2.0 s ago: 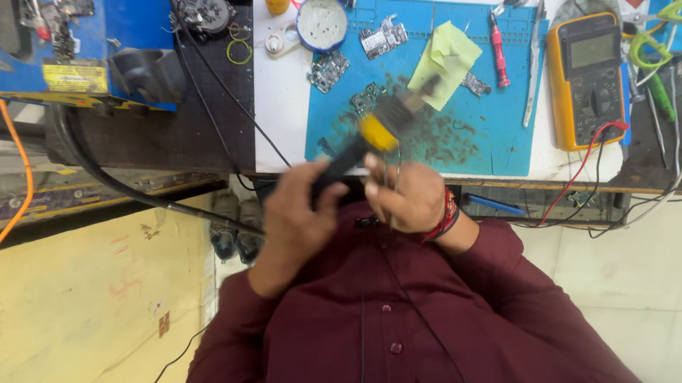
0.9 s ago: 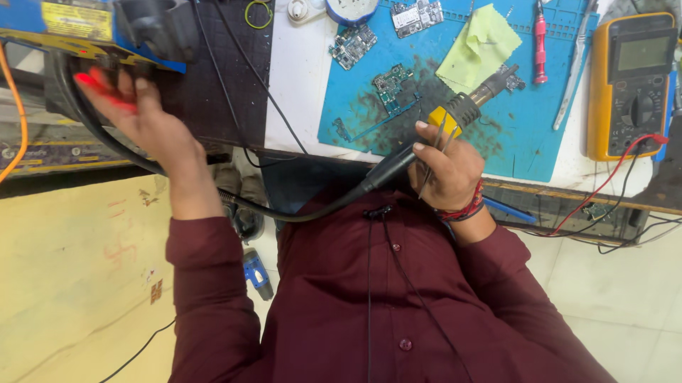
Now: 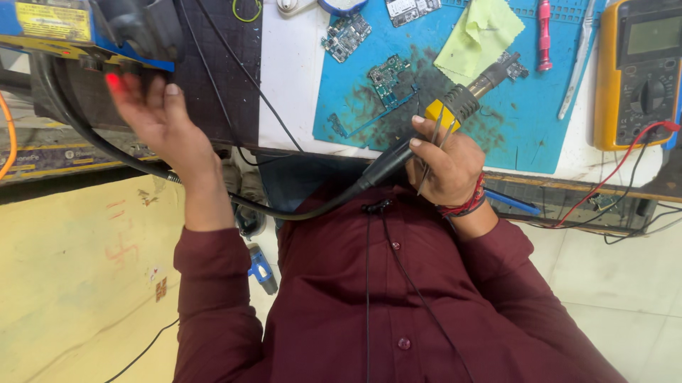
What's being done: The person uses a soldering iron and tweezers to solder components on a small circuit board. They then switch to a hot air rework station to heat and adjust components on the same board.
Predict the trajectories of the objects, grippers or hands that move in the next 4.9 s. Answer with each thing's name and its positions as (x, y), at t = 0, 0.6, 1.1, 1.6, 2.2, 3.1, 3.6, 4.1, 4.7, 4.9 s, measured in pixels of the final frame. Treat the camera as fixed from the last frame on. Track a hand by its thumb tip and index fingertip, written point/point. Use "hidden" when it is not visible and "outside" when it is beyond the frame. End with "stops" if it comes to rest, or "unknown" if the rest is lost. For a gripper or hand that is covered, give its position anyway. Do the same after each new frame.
black hot air gun with yellow collar: (436, 121) (434, 92) (265, 61) (310, 44) (360, 25) stops
metal tweezers: (433, 153) (428, 134) (429, 116) (449, 116) (440, 110) (446, 108) (456, 119) (444, 125) stops
left hand: (171, 80)/(109, 58) (387, 197)/(384, 168) (252, 116)/(230, 80) unknown
right hand: (414, 147)/(419, 142) (401, 130)/(414, 117) (379, 125)/(405, 101) (429, 120)/(455, 80) (399, 118)/(426, 86) (429, 110)/(452, 81) (439, 118)/(450, 101) (423, 120)/(430, 107) unknown

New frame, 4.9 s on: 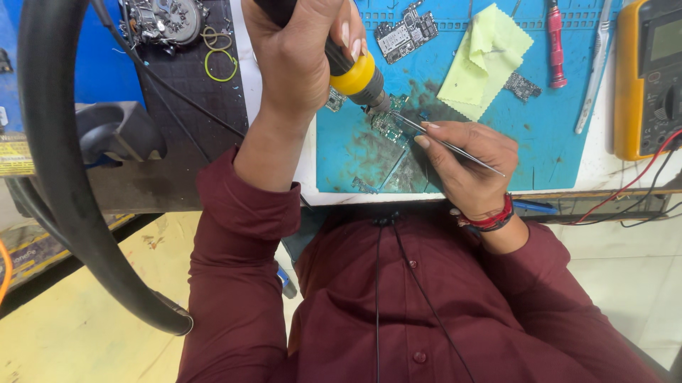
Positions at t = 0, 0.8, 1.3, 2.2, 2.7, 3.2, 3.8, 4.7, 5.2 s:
black hot air gun with yellow collar: (346, 67) (345, 64) (341, 60) (343, 53) stops
metal tweezers: (448, 144) (447, 140) (445, 138) (446, 130) (443, 129) (443, 128) (442, 130) (464, 118) (468, 113)
left hand: outside/(334, 35) outside/(334, 13) outside outside stops
right hand: (423, 139)/(430, 127) (422, 135)/(429, 122) (419, 133)/(427, 121) (422, 129)/(429, 114) (421, 126)/(426, 112) (420, 126)/(425, 113) (420, 127)/(425, 114) (439, 113)/(446, 101) (444, 109)/(450, 97)

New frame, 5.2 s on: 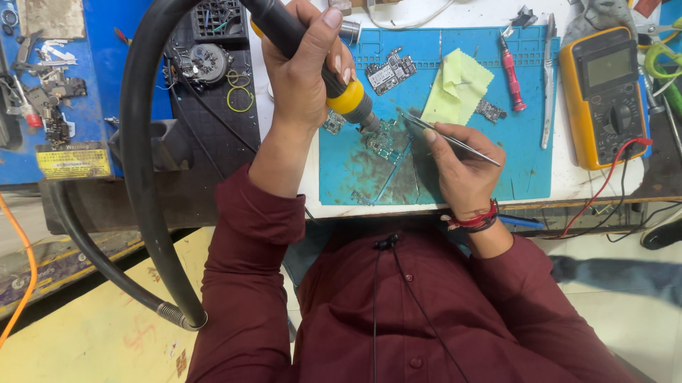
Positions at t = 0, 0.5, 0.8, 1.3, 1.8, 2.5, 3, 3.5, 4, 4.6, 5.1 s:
metal tweezers: (451, 139) (436, 154) (435, 154) (435, 155) (441, 155) stops
right hand: (430, 137)/(435, 127) (413, 151)/(417, 141) (412, 152)/(415, 142) (411, 153)/(415, 144) (419, 151)/(424, 143) stops

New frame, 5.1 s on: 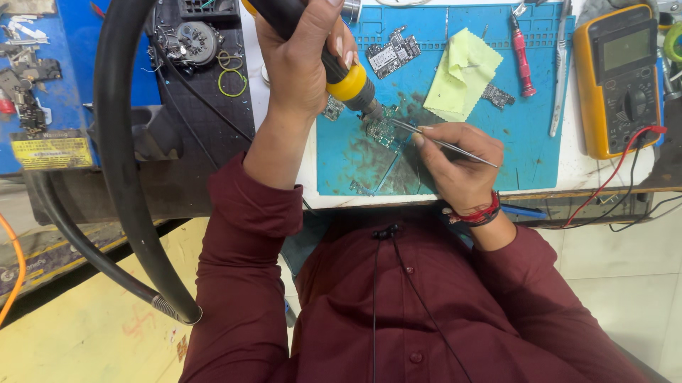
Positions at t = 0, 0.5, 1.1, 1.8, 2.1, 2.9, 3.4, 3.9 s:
metal tweezers: (444, 144) (455, 136) (453, 137) (457, 129) (455, 126) (450, 137) (443, 142) (442, 139)
right hand: (421, 137)/(427, 130) (431, 130)/(437, 124) (431, 130)/(436, 124) (433, 122)/(440, 116) (432, 120)/(437, 113) (428, 134)/(435, 124) (421, 138)/(426, 129) (424, 136)/(431, 126)

